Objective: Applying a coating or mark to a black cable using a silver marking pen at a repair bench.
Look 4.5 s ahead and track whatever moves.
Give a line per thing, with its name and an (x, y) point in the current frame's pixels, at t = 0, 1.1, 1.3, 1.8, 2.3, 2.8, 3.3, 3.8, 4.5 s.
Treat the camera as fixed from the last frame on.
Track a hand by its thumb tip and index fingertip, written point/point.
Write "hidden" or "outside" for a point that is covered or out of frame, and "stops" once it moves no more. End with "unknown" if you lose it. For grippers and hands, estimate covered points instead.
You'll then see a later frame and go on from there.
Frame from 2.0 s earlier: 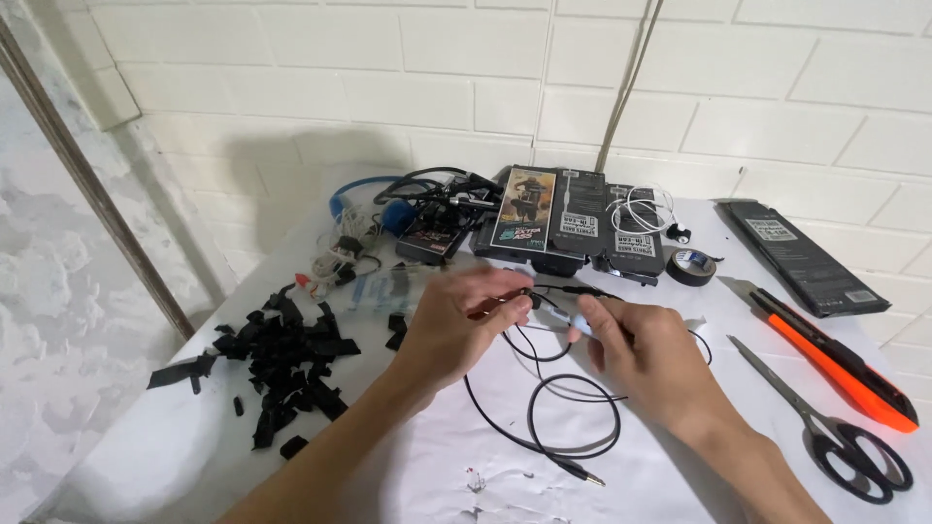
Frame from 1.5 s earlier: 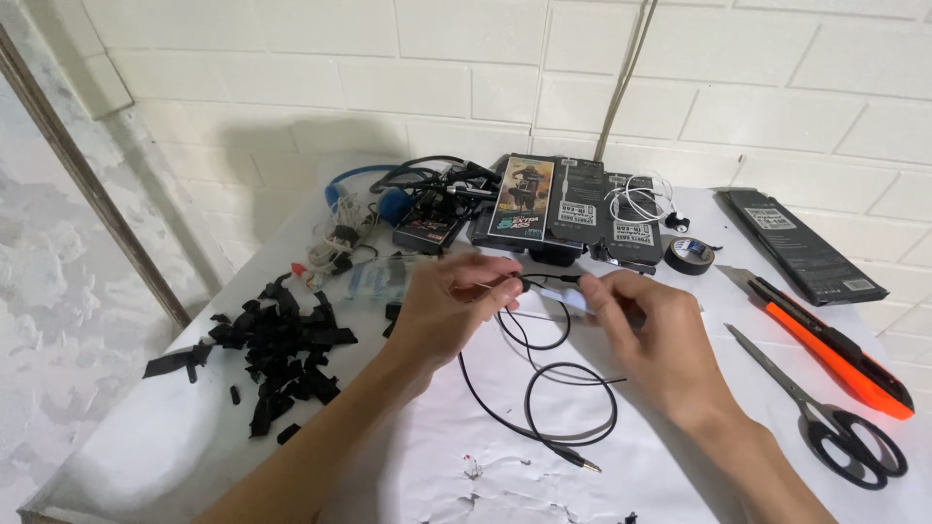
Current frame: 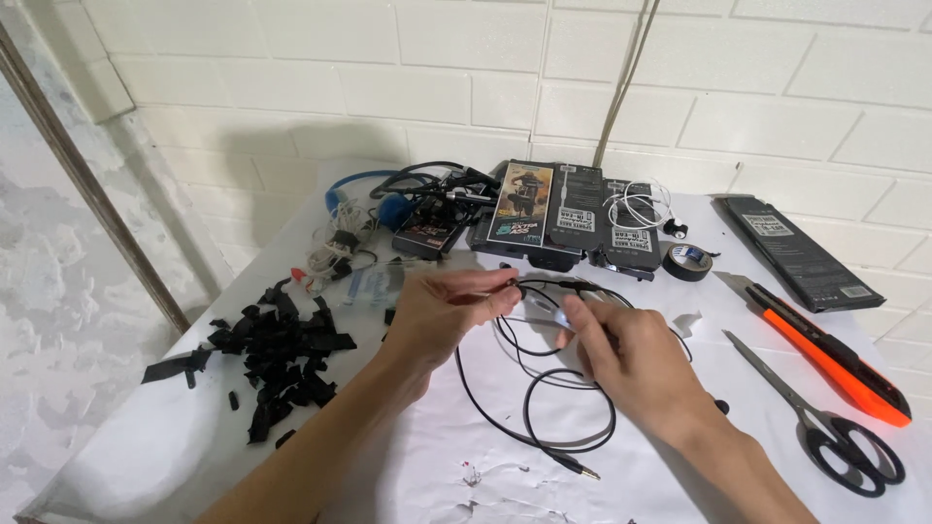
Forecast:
black earphone cable: (545, 354) (544, 355) (544, 355) (545, 355) (545, 355) (546, 356) (540, 357) (551, 351) (576, 358)
silver-blue marking pen: (565, 319) (573, 328) (573, 329) (579, 324) (582, 326) (582, 326) (578, 325) (652, 279) (606, 306)
left hand: (521, 296)/(515, 269) (521, 295)/(514, 270) (512, 294)/(509, 271) (522, 299)/(518, 272) (518, 294)/(510, 273) (523, 298)/(523, 275) (508, 274)/(508, 262) (499, 304)/(497, 294) (561, 359)/(568, 356)
right hand: (566, 309)/(566, 346) (554, 327)/(545, 310) (551, 328)/(540, 312) (556, 325)/(547, 320) (557, 325)/(544, 317) (560, 324)/(545, 320) (561, 335)/(547, 317) (637, 269)/(623, 279) (608, 279)/(590, 306)

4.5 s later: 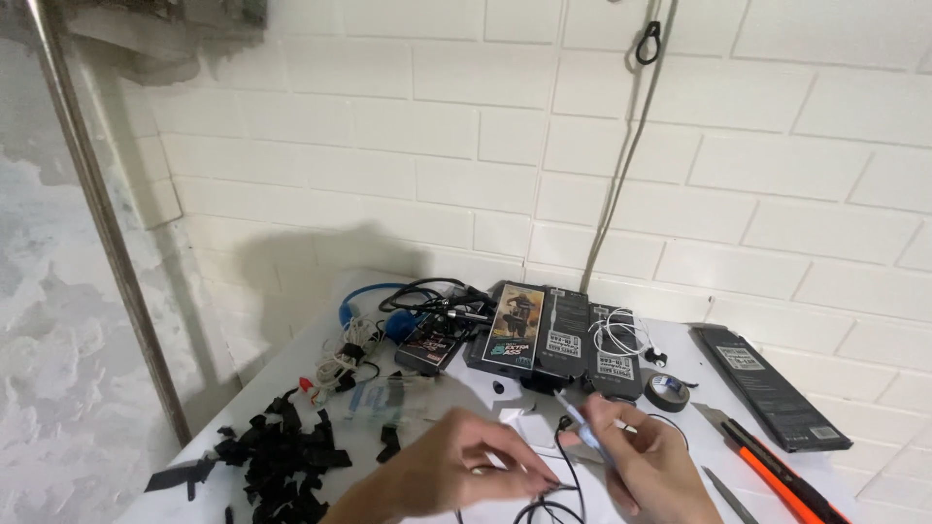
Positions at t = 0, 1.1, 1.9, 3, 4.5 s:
black earphone cable: (553, 488) (581, 463) (558, 469) (533, 454) (531, 461)
silver-blue marking pen: (585, 429) (728, 383) (601, 449) (585, 443) (571, 435)
left hand: (539, 489)/(547, 483) outside (580, 499)/(571, 453) (520, 431)/(526, 400) (511, 416)/(511, 402)
right hand: (587, 404)/(572, 428) (726, 367)/(705, 400) (574, 455)/(597, 489) (561, 439)/(564, 438) (564, 433)/(555, 449)

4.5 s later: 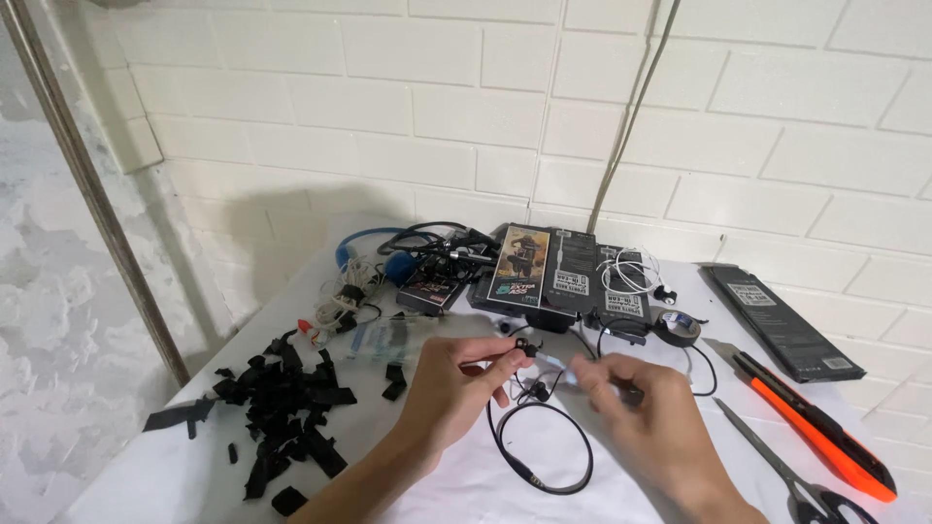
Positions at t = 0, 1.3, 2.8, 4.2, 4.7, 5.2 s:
right hand: (576, 372)/(566, 388) (566, 367)/(555, 382) (567, 372)/(580, 425) (573, 367)/(567, 396) (566, 379)/(563, 361) (567, 380)/(560, 385)

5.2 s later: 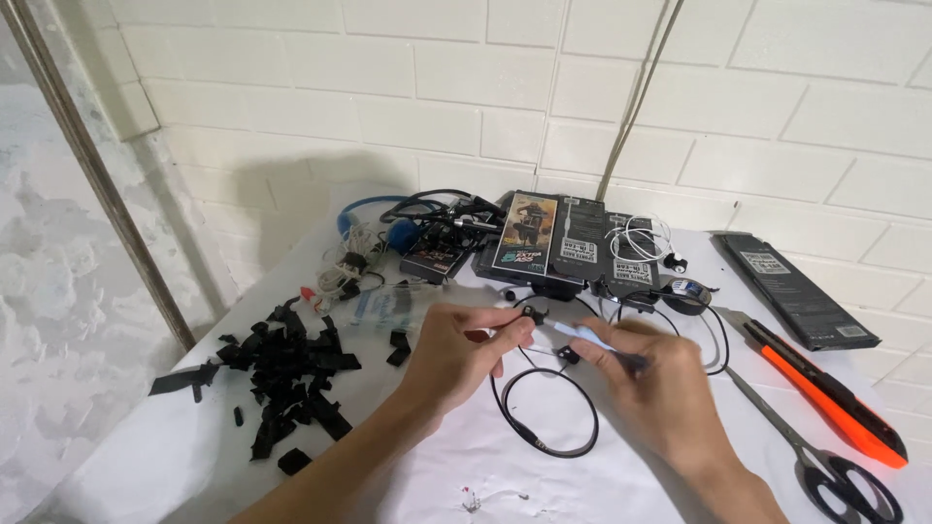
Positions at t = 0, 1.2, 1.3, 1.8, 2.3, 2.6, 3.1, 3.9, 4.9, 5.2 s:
left hand: (528, 324)/(528, 316) (530, 331)/(528, 312) (536, 333)/(530, 314) (538, 328)/(524, 338) (530, 317)/(537, 324) (524, 319)/(538, 332) (521, 319)/(538, 324) (530, 320)/(522, 308) (531, 328)/(531, 307) (531, 328)/(529, 320)
right hand: (575, 349)/(567, 354) (574, 338)/(560, 341) (572, 343)/(559, 338) (569, 344)/(556, 336) (573, 342)/(563, 335) (574, 337)/(561, 336) (570, 343)/(555, 343) (572, 340)/(559, 332) (567, 336)/(570, 340) (571, 336)/(570, 362)

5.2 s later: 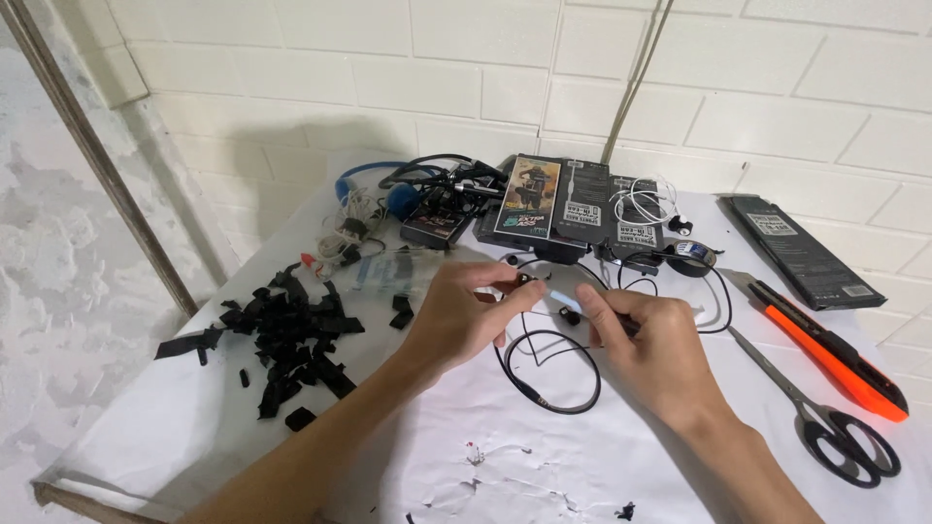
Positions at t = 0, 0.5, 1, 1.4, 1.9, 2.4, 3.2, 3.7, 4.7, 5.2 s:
right hand: (577, 298)/(576, 323) (572, 295)/(576, 311) (572, 305)/(574, 313) (573, 305)/(567, 305) (574, 296)/(565, 285) (569, 301)/(561, 294) (574, 300)/(565, 305) (579, 298)/(572, 300) stops

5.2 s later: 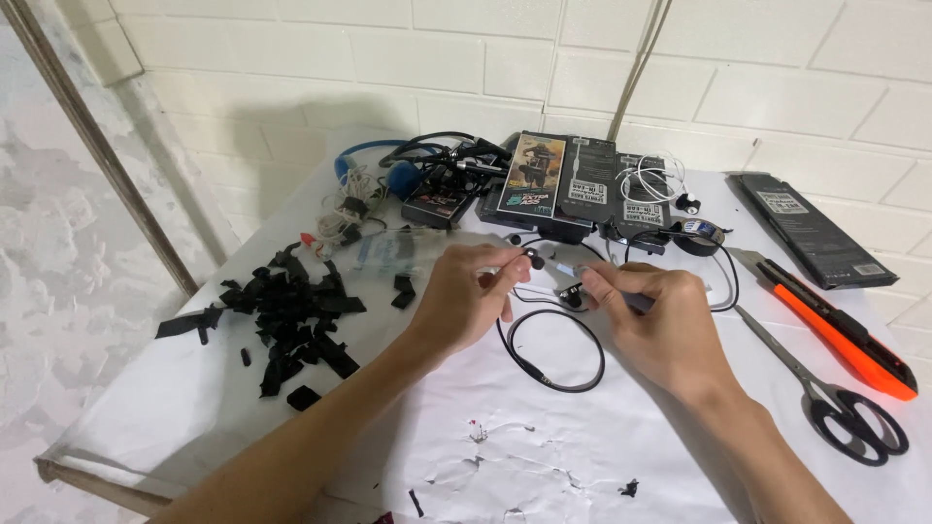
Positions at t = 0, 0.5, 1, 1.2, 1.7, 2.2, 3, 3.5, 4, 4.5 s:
left hand: (522, 263)/(529, 250) (523, 261)/(531, 248) (516, 255)/(527, 255) (531, 268)/(539, 270) (533, 265)/(532, 255) (531, 262)/(533, 257) (536, 262)/(539, 275) (530, 256)/(529, 271) (527, 261)/(531, 275) (540, 263)/(541, 275)
right hand: (581, 282)/(573, 279) (584, 280)/(573, 281) (584, 274)/(576, 271) (580, 277)/(576, 272) (570, 284)/(572, 260) (564, 299)/(574, 269) (570, 288)/(587, 272) (572, 292)/(582, 270) (578, 287)/(586, 275) (575, 280)/(586, 281)

